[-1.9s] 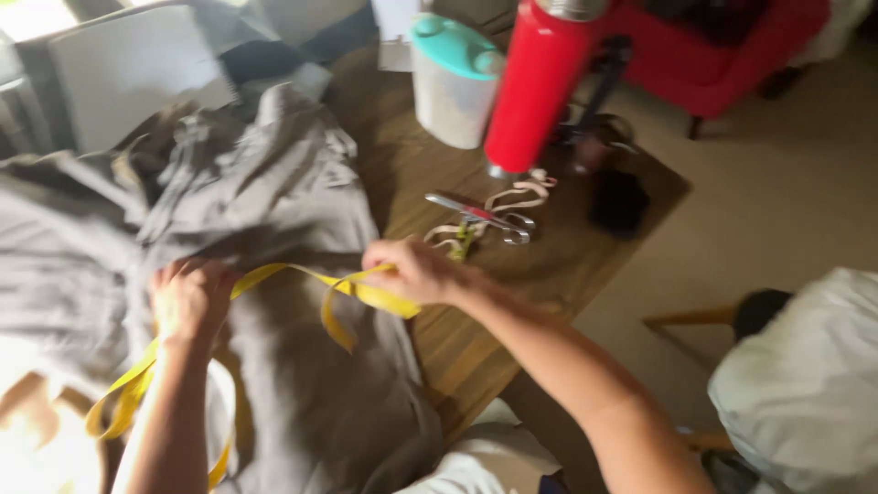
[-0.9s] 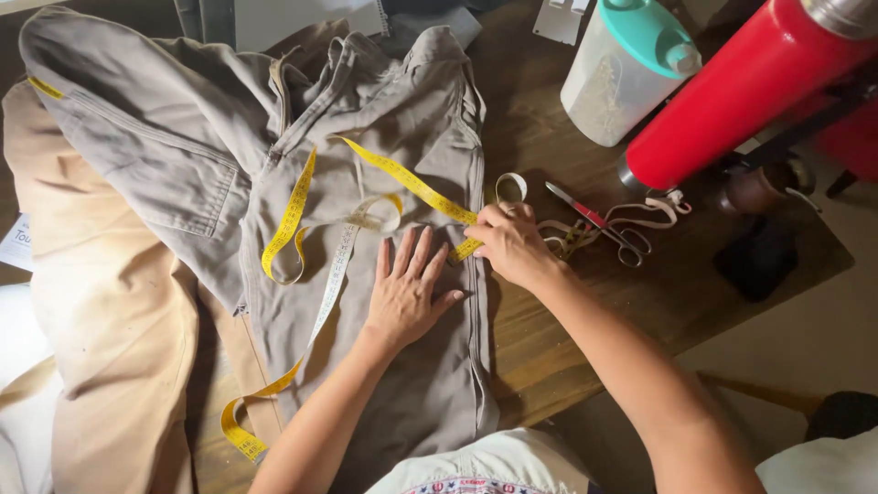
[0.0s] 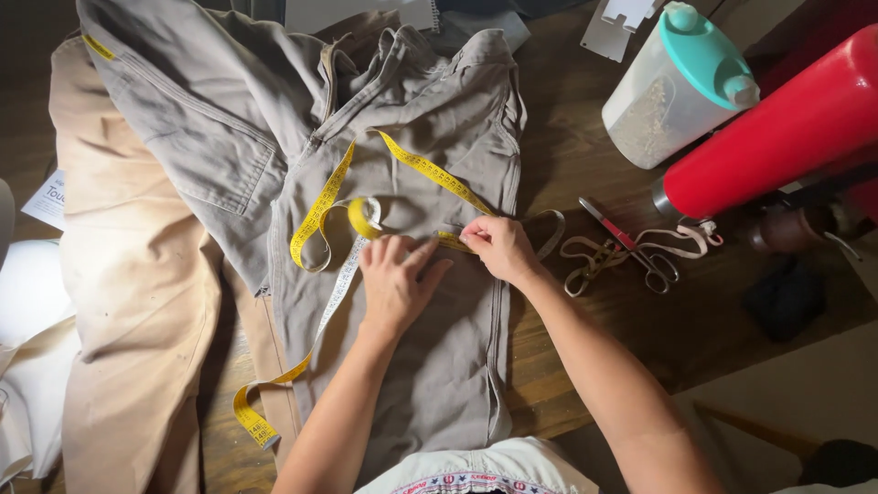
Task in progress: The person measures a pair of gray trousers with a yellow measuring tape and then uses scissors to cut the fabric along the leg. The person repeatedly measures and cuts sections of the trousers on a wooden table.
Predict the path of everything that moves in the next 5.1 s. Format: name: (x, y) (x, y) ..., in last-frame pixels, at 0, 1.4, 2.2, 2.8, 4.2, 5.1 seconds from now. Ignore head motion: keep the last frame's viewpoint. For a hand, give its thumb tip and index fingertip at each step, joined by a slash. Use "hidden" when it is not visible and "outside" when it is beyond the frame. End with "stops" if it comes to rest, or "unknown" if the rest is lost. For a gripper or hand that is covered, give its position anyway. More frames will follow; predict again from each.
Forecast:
yellow measuring tape: (336, 192) (339, 182) (356, 234) stops
large metal scissors: (631, 247) (631, 247) (645, 293) (671, 338) (524, 215) (506, 204)
left hand: (443, 265)/(434, 245) (483, 293)/(459, 244) (494, 295)/(457, 240) (478, 294)/(461, 269) (490, 284)/(457, 251) (467, 264)/(452, 248)
right hand: (466, 237)/(463, 232) (501, 244)/(501, 238) (666, 338)/(663, 303) (711, 376)/(688, 338) (556, 225)/(550, 233) (535, 216)/(529, 227)

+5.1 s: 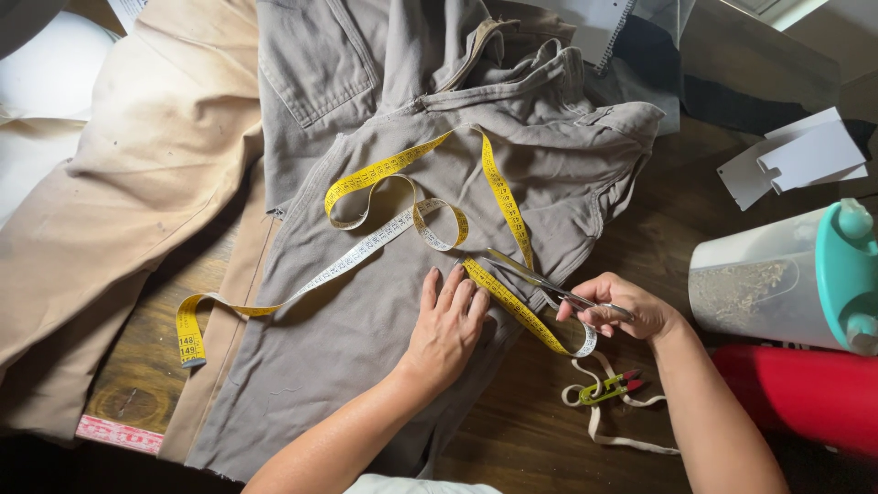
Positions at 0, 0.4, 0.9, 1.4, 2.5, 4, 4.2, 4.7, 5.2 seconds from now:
yellow measuring tape: (394, 222) (394, 222) (394, 222) (394, 222) (456, 208) (480, 246) (477, 233) (504, 198) (417, 209)
large metal scissors: (565, 294) (547, 284) (520, 278) (521, 276) (572, 335) (448, 483) (447, 445) (467, 393) (508, 410)
gray trousers: (418, 192) (418, 192) (418, 192) (418, 192) (418, 192) (446, 200) (449, 193) (463, 171) (447, 229)
left hand: (486, 318)/(483, 295) (482, 308)/(482, 283) (473, 307)/(484, 280) (482, 308)/(485, 279) (480, 289)/(478, 279) (437, 410)/(476, 364) (484, 378)/(501, 326) (512, 284)/(526, 235) (374, 483)/(411, 420)
right hand: (582, 319)/(566, 320) (564, 308)/(549, 310) (529, 313)/(535, 306) (523, 302)/(530, 300) (549, 361)/(574, 349) outside/(449, 487) (426, 457)/(453, 451) (457, 422)/(472, 406) (499, 452)/(512, 428)

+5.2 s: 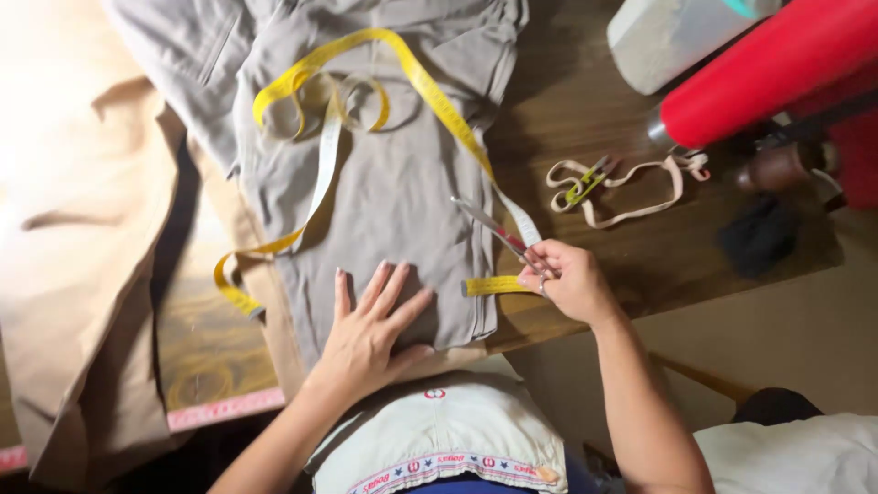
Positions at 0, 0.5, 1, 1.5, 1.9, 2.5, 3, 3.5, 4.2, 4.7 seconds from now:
yellow measuring tape: (336, 110) (327, 141) (321, 157) (322, 157) (318, 161) (297, 173) stops
large metal scissors: (505, 237) (478, 278) (463, 293) (464, 301) (466, 298) (486, 392) (428, 450) (403, 429) (397, 410) (435, 426)
gray trousers: (377, 123) (364, 182) (364, 182) (364, 182) (364, 182) (364, 182) (364, 182) (357, 191) (354, 189) (364, 157)
left hand: (427, 348)/(428, 283) (423, 363)/(410, 339) (444, 365)/(446, 347) (447, 369)/(463, 349) (451, 378)/(456, 356) (391, 364)/(390, 354) (391, 360)/(391, 362) (391, 369)/(389, 370) stops
right hand: (519, 282)/(521, 259) (492, 310)/(491, 285) (480, 326)/(480, 306) (489, 333)/(488, 316) (485, 331)/(490, 311) (504, 435)/(511, 396) (461, 479)/(453, 477) (415, 437)/(411, 434) (404, 423)/(411, 424) (442, 462)/(451, 446)

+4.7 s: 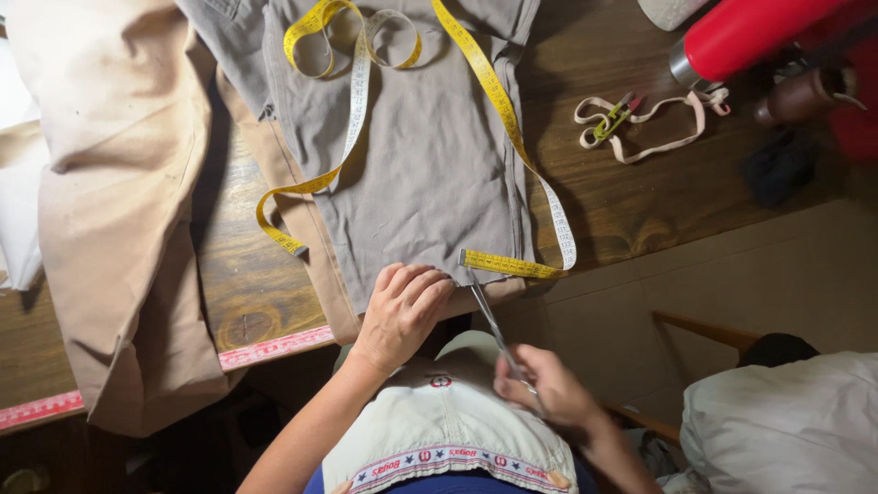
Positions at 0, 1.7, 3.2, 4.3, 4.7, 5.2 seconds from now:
yellow measuring tape: (361, 71) (360, 80) (272, 19) (244, 7) stops
large metal scissors: (498, 339) hidden (573, 184) stops
gray trousers: (398, 117) (398, 117) (398, 117) (398, 117) (392, 97) (392, 103)
left hand: (447, 288)/(450, 284) (503, 270)/(480, 223) outside (410, 130)/(407, 74) (334, 285)/(371, 244) (370, 251)/(374, 249)
right hand: (497, 383)/(499, 373) (173, 195)/(172, 191) (389, 177)/(410, 103) (457, 305)/(455, 293) (414, 308)/(436, 289) (424, 295)/(426, 284)

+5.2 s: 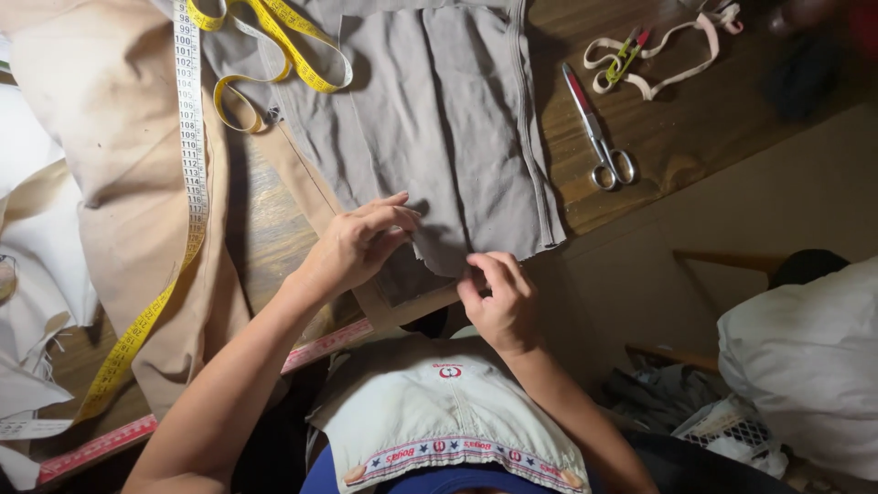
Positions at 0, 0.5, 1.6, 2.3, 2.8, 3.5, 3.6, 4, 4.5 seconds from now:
large metal scissors: (594, 133) (594, 133) (594, 133) (594, 130) (606, 184) (564, 334) (567, 337) (529, 354) (506, 357)
gray trousers: (412, 82) (408, 72) (386, 18) (394, 31) (394, 31) (394, 31) (394, 31) (394, 31) (388, 51)
left hand: (411, 235)/(416, 233) (420, 266)/(422, 262) (472, 68)/outside (481, 297)/(479, 231) (450, 290)/(460, 277) (415, 302)/(452, 279) (407, 297)/(448, 278) (429, 287)/(434, 279) (432, 269)/(435, 269)
right hand: (469, 270)/(470, 259) (490, 277)/(496, 270) (487, 271)/(484, 259) (595, 173)/(612, 153) (607, 238)/(611, 201) (605, 390)/(547, 382) (608, 387)/(549, 383) (574, 398)/(521, 397) (554, 405)/(496, 402)

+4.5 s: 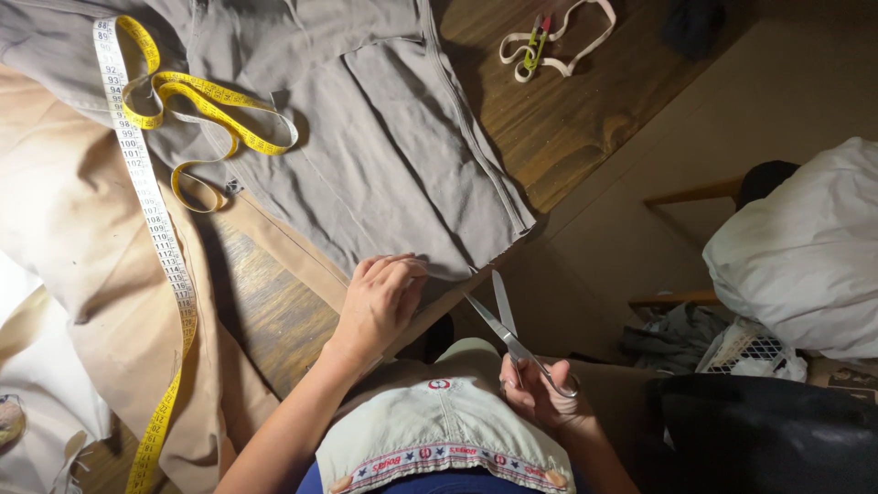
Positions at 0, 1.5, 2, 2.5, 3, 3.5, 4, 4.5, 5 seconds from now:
large metal scissors: (510, 340) (482, 295) (472, 268) (463, 246) (462, 247) (460, 248) (463, 247) (475, 251) (475, 250)
gray trousers: (322, 96) (316, 80) (317, 68) stops
left hand: (419, 280)/(421, 278) (462, 289)/(468, 280) (450, 289)/(455, 276) (441, 277)/(444, 273) (441, 224)/(394, 169) (451, 240)/(388, 173) (457, 250)/(386, 175) (457, 280)/(431, 227) (448, 279)/(434, 235)
right hand: (566, 370)/(515, 386) (512, 313)/(481, 330) (507, 287)/(467, 310) (506, 254)/(459, 285) (498, 256)/(457, 284) (490, 259)/(456, 283) (507, 251)/(462, 283) (503, 250)/(471, 288) (504, 242)/(473, 284)

